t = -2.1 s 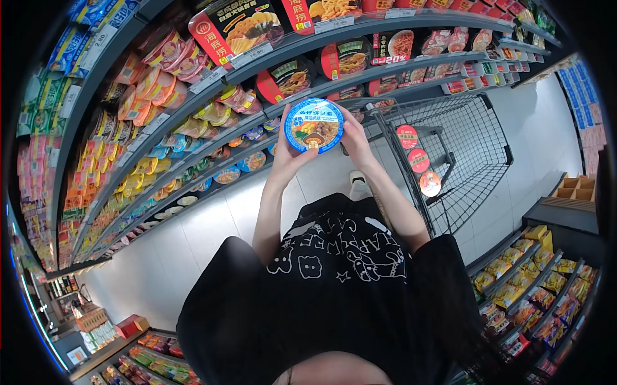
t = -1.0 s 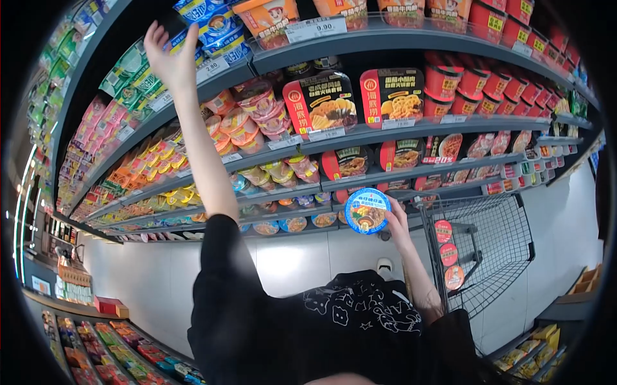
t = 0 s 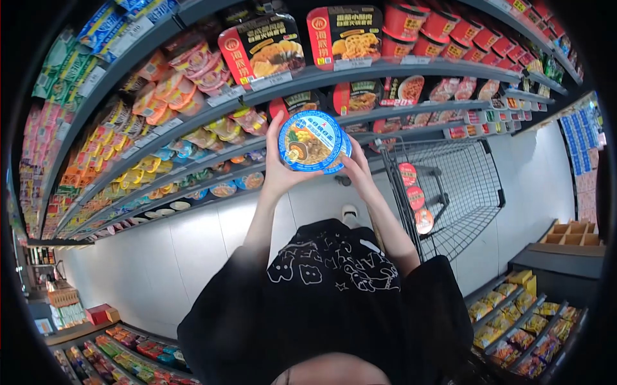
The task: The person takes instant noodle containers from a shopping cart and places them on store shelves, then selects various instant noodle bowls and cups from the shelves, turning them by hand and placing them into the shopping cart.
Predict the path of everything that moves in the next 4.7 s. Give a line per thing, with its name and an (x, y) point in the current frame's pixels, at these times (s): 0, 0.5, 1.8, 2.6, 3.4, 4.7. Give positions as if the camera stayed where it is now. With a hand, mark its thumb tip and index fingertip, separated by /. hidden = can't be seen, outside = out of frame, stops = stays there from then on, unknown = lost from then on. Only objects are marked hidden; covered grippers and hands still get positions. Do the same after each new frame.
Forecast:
blue instant noodle cup: (330, 151) hidden (301, 179) hidden hidden hidden
blue instant noodle cup: (310, 141) (322, 154) (309, 195) (460, 178) (431, 165) (373, 192)
wire shopping cart with gold handle: (445, 194) (445, 194) (445, 194) (445, 194) (438, 196) (397, 208)
left hand: (326, 173)/(278, 113) (336, 178)/(299, 132) unknown
right hand: (344, 156)/(343, 134) (346, 156)/(344, 135) (319, 199)/(310, 159) (466, 181)/(460, 176) (437, 174)/(445, 176) (365, 160)/(368, 155)

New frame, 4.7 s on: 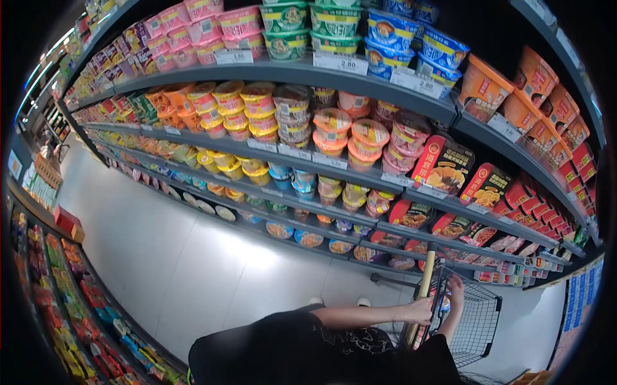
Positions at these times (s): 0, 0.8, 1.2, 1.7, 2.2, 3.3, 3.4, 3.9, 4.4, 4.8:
blue instant noodle cup: (445, 304) (418, 300) (399, 291) (368, 288) (320, 276) (306, 270) (308, 271) (313, 268) (319, 264) (323, 261)
pink instant noodle cup: (203, 8) (203, 8) (203, 8) (203, 8) (203, 8) (203, 8) (203, 8) (203, 8) (194, 16) (223, 157)
wire shopping cart with gold handle: (461, 320) (433, 307) (416, 293) (385, 296) (336, 295) (322, 293) (324, 295) (327, 296) (323, 288) (329, 281)
left hand: (426, 323)/(419, 318) (382, 319)/(372, 313) (347, 304)/(344, 298) (312, 285)/(311, 280) (261, 275)/(260, 271) (244, 263)/(243, 258) (247, 263)/(245, 259) (257, 268)/(254, 263) (253, 259)/(250, 257) (200, 167)/(208, 144)
right hand: (452, 279)/(452, 276) (402, 270)/(402, 268) (378, 262)/(380, 259) (350, 252)/(352, 250) (309, 239)/(311, 239) (295, 233)/(296, 233) (296, 234)/(297, 234) (222, 53)/(227, 45) (174, 13)/outside (215, 147)/(223, 141)

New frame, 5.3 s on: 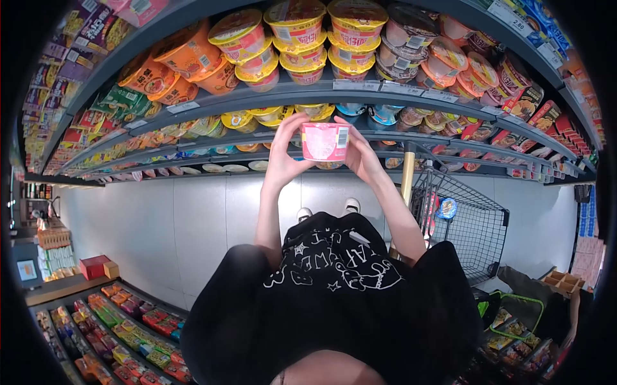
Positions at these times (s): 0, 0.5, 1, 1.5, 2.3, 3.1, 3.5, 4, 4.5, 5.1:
pink instant noodle cup: (325, 142) (339, 143) (331, 141) (336, 130) (365, 153) (360, 149) (325, 163) (323, 158) (329, 166) (320, 151)
left hand: (319, 156)/(308, 119) (331, 157)/(320, 118) (334, 159)/(310, 115) (334, 149)/(311, 109) (361, 186)/(338, 126) (356, 185)/(337, 127) (296, 134)/(324, 136) (310, 147)/(313, 128) (316, 161)/(319, 139) (322, 171)/(295, 127)
right hand: (351, 133)/(338, 118) (364, 130)/(348, 122) (348, 147)/(356, 116) (346, 160)/(370, 119) (387, 181)/(381, 118) (379, 178)/(377, 119) (345, 188)/(353, 127) (336, 171)/(344, 135) unknown

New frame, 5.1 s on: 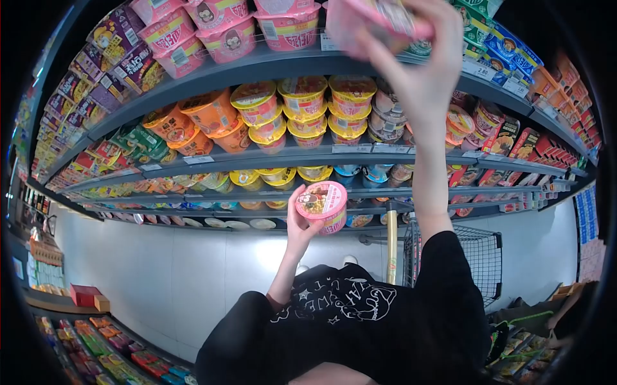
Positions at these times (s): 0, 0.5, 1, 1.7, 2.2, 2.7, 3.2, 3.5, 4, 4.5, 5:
blue instant noodle cup: (443, 248) (443, 248) (443, 248) (443, 248) (443, 248) (443, 248) (439, 256) (433, 262) (421, 265) (412, 270) (398, 273)
pink instant noodle cup: (322, 206) (341, 208) (413, 258) (468, 274) hidden hidden hidden hidden hidden hidden hidden
pink instant noodle cup: (376, 27) (370, 200) (431, 273) (474, 283) (446, 268) (460, 263) (446, 276) (439, 285) (427, 293) (416, 300) (397, 304)
wire shopping cart with gold handle: (461, 262) (461, 262) (461, 262) (468, 268) (464, 261) (467, 268) (441, 292) (432, 305) (424, 320) (419, 323) (391, 331)
left hand: (325, 221)/(302, 186) (358, 231)/(335, 186) (404, 275)/(423, 248) (433, 297)/(441, 289) (434, 301)/(435, 298) (431, 308)/(429, 305) (420, 317)/(420, 316) (414, 324)/(416, 322) (401, 326)/(406, 316) (370, 351)/(377, 338) (326, 381)/(336, 371)
right hand: (375, 36)/outside (359, 226)/(384, 198) (431, 278)/(444, 257) (474, 284)/(474, 281) (445, 270)/(443, 272) (435, 262)/(439, 256) (414, 273)/(413, 270) (411, 280)/(412, 269) (380, 287)/(391, 269) (369, 281)/(369, 271) (355, 276)/(353, 268)

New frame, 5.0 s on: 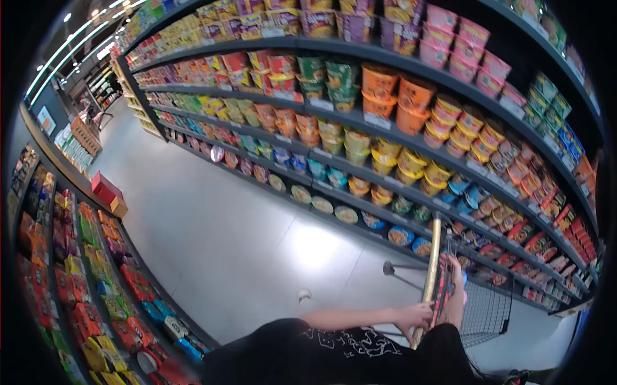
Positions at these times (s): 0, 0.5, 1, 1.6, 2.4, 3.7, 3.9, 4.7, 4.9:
blue instant noodle cup: (464, 278) hidden hidden hidden (286, 170) (278, 129) stops
pink instant noodle cup: (464, 296) hidden hidden hidden (266, 175) (273, 136) stops
wire shopping cart with gold handle: (470, 301) (450, 285) (418, 263) (383, 235) (302, 196) (306, 195) (313, 197) (330, 207) (334, 210)
left hand: (410, 340)/(424, 328) (392, 313)/(410, 301) (347, 277)/(370, 258) (304, 231)/(315, 228) (244, 186)/(245, 186) (253, 182)/(254, 182) (254, 185)/(256, 183) (272, 192)/(274, 187) (274, 192)/(276, 187)
right hand: (449, 257)/(446, 253) (424, 241)/(421, 240) (397, 227)/(398, 227) (354, 207)/(358, 204) (279, 158)/(287, 156) (269, 167)/(280, 172) (271, 173)/(282, 179) (312, 147)/(337, 147) (302, 42)/(321, 28)

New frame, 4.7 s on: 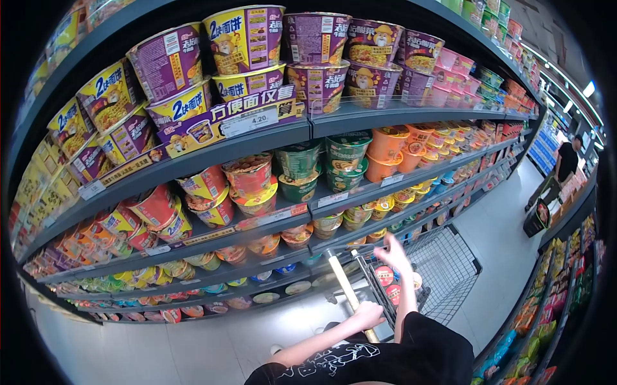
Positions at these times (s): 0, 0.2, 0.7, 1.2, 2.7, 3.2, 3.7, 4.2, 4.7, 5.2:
large purple instant noodle bowl: (317, 38) (317, 38) (317, 36) (359, 71) (318, 267) (307, 265) (291, 272) (292, 273) (291, 286) (297, 290)
left hand: (384, 320)/(373, 316) (389, 318)/(378, 314) (390, 311)/(381, 306) (389, 295)/(393, 290) (315, 285)/(272, 266) (302, 281)/(268, 262) (298, 281)/(272, 265) (298, 288)/(273, 268) (283, 307)/(268, 282) (292, 318)/(271, 289)
right hand: (373, 252)/(387, 232) (373, 135)/(391, 104) (299, 57)/(360, 30) (354, 106)/(395, 74) (320, 262)/(291, 276) (322, 273)/(293, 269) (308, 292)/(307, 253) (314, 281)/(304, 256) (341, 234)/(341, 187) (357, 41)/(415, 24)

